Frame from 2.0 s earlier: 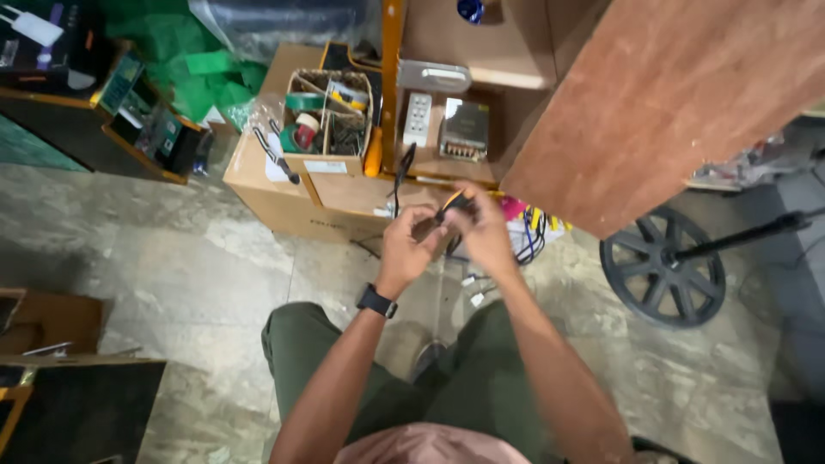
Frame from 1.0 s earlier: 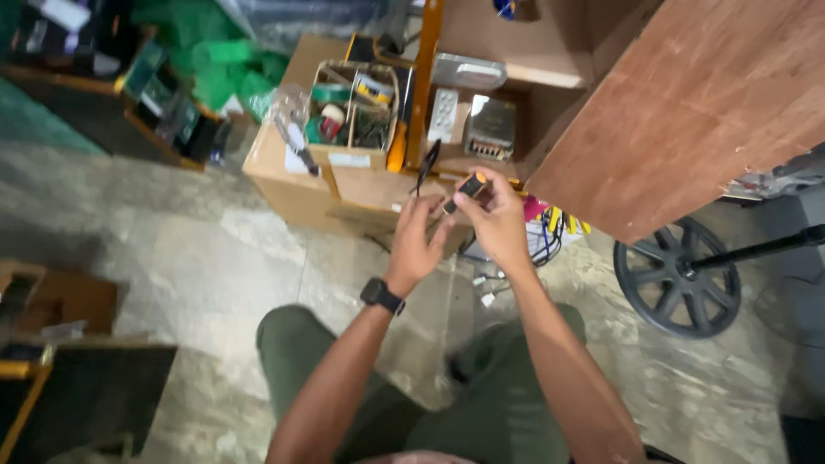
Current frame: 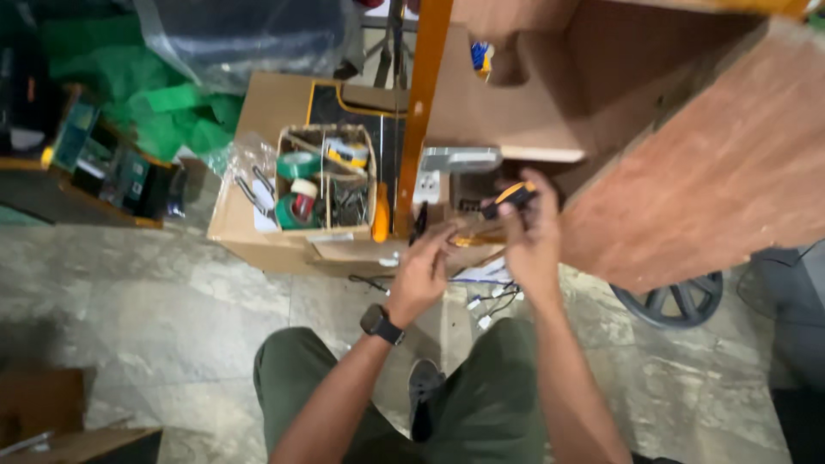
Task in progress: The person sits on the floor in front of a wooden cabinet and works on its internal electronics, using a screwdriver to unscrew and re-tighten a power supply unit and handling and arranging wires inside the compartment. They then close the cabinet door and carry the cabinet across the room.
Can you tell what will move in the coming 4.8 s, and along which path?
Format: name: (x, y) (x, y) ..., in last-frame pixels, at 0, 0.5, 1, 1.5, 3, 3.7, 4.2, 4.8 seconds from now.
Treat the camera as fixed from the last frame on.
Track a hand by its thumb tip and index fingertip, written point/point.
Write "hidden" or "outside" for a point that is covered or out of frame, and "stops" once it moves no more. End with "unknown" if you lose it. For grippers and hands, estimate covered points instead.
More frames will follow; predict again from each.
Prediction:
black and orange screwdriver: (503, 204) (514, 222) (487, 241) (499, 261) (503, 271) (501, 211) (488, 227) (442, 197)
black power cord: (420, 224) (420, 224) (420, 224) (420, 224) (420, 224) (449, 212) (428, 219) (426, 232)
left hand: (441, 254)/(452, 226) (448, 266)/(451, 255) (450, 285)/(453, 274) (423, 278)/(423, 276) (423, 277)/(445, 247) (461, 207)/(464, 197) (435, 231)/(436, 222) (422, 230)/(420, 220)
right hand: (503, 208)/(523, 172) (521, 225)/(541, 186) (475, 254)/(500, 205) (495, 262)/(518, 247) (483, 274)/(501, 252) (483, 214)/(486, 206) (475, 227)/(484, 218) (452, 196)/(444, 174)

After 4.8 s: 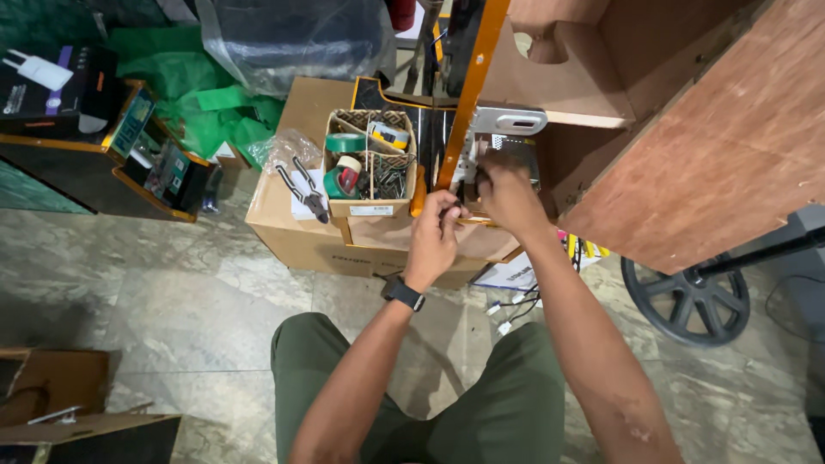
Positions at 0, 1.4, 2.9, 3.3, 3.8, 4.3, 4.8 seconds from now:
black power cord: (458, 213) (465, 223) (480, 219) (502, 205) (488, 206) (505, 200) (501, 211)
left hand: (455, 209)/(454, 200) (453, 227)/(462, 219) (460, 200)/(461, 198) (478, 211)/(502, 191) (480, 200)/(477, 192) (495, 202)/(498, 195) (501, 198)/(494, 202)
right hand: (485, 178)/(478, 158) (469, 225)/(470, 220) (513, 204)/(509, 206) (526, 199)/(517, 196) (487, 217)/(494, 205) (518, 225)/(522, 206) (505, 222)/(517, 206)

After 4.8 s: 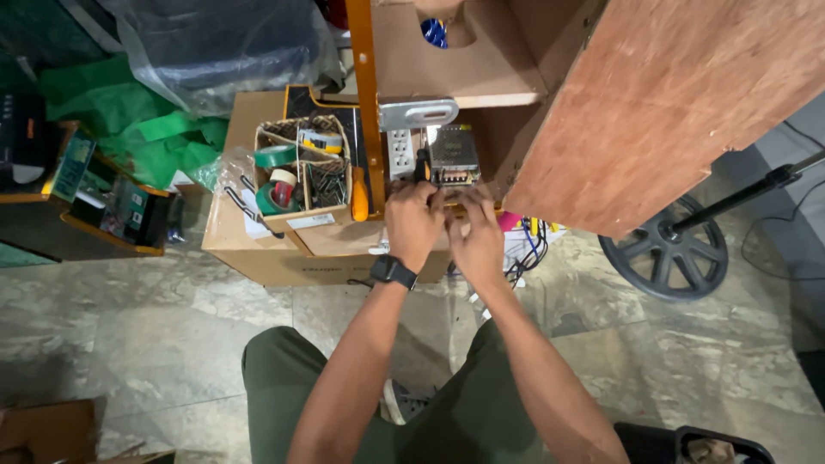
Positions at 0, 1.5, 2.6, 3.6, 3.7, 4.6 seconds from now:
black and grey wire stripper pliers: (253, 208) (253, 208) (255, 218) (410, 257) (430, 251) (469, 234)
black power cord: (443, 204) (424, 209) (411, 198) (411, 198) (411, 198) (443, 215)
left hand: (441, 190)/(435, 195) (417, 209)/(420, 197) (268, 227)/(269, 227) (389, 250)/(396, 231) (409, 244)/(411, 212) (440, 216)/(448, 206)
right hand: (450, 213)/(459, 196) (428, 212)/(429, 194) (309, 288)/(308, 283) (427, 294)/(436, 264) (444, 295)/(452, 292) (472, 268)/(461, 237)

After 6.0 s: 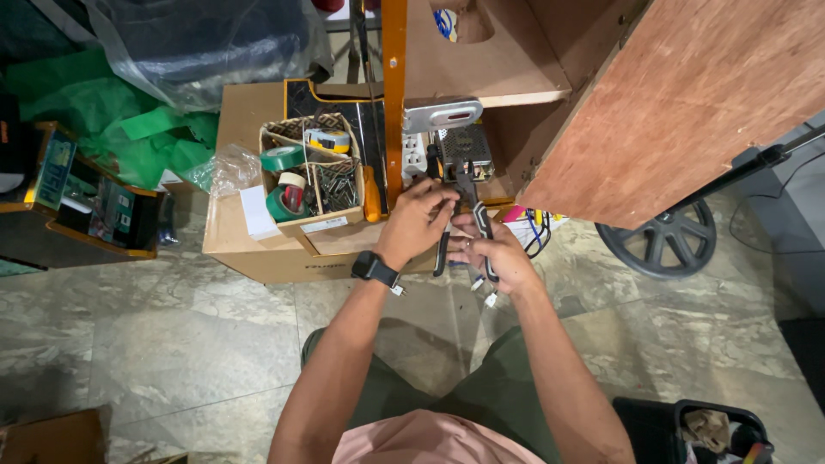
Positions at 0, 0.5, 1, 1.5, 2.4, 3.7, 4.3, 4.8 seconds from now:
black and grey wire stripper pliers: (467, 219) (467, 218) (465, 212) (466, 213) (466, 209) (465, 208) (468, 208) (496, 217)
left hand: (450, 205)/(455, 198) (450, 207)/(453, 199) (449, 206)/(453, 198) (450, 206)/(455, 197) (452, 202)/(454, 192) (454, 214)/(451, 202) (450, 211)/(452, 201) (469, 200)/(459, 200)
right hand: (469, 248)/(456, 221) (471, 249)/(455, 218) (467, 246)/(453, 218) (466, 246)/(454, 218) (461, 238)/(460, 229) (462, 251)/(457, 227) (463, 251)/(455, 225) (486, 252)/(491, 236)

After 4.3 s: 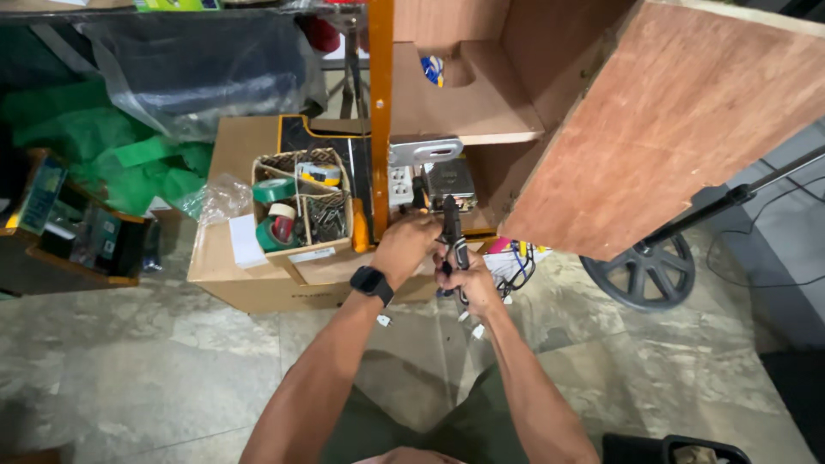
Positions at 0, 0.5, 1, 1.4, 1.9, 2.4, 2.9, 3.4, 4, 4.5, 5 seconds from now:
black and grey wire stripper pliers: (452, 241) (480, 250) (469, 253) (469, 251) (461, 246) (467, 239) (460, 231) stops
black power cord: (432, 229) (441, 235) (437, 231) (432, 218) stops
left hand: (435, 244)/(437, 234) (453, 233)/(444, 233) (444, 231)/(438, 225) (435, 217)/(436, 218) (441, 216)/(438, 214) stops
right hand: (447, 283)/(440, 257) (470, 284)/(475, 269) (470, 290)/(459, 266) (472, 292)/(472, 227) (465, 286)/(455, 236) (462, 272)/(464, 250) (463, 272)/(452, 235) (460, 269)/(445, 233) (460, 268)/(446, 233) stops

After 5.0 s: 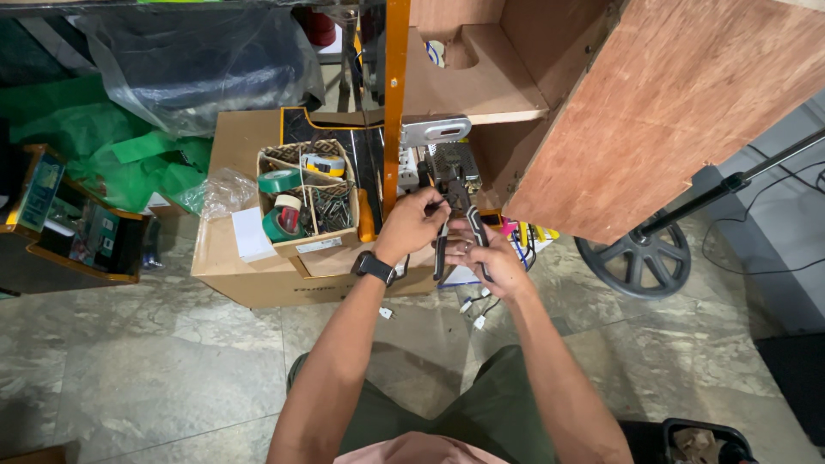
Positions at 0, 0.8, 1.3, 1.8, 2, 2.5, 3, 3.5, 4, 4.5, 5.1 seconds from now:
black and grey wire stripper pliers: (460, 223) (460, 223) (460, 222) (459, 219) (482, 226) (470, 233) (470, 222) (481, 209) (478, 209) (480, 207) (490, 194)
left hand: (447, 211)/(442, 208) (447, 210)/(442, 206) (448, 209)/(442, 204) (446, 220)/(443, 215) (452, 211)/(436, 214) (450, 216)/(439, 199) (443, 212)/(437, 205) (438, 199)/(431, 196) (431, 189)/(428, 192) (434, 199)/(432, 202) (435, 205)/(434, 205)
right hand: (469, 258)/(452, 224) (466, 258)/(452, 226) (460, 255)/(457, 241) (463, 266)/(457, 242) (467, 261)/(468, 235) (468, 270)/(462, 240) (457, 252)/(461, 225) (470, 216)/(469, 211) (497, 193)/(478, 204) (489, 208)/(475, 206) (444, 224)/(449, 208)

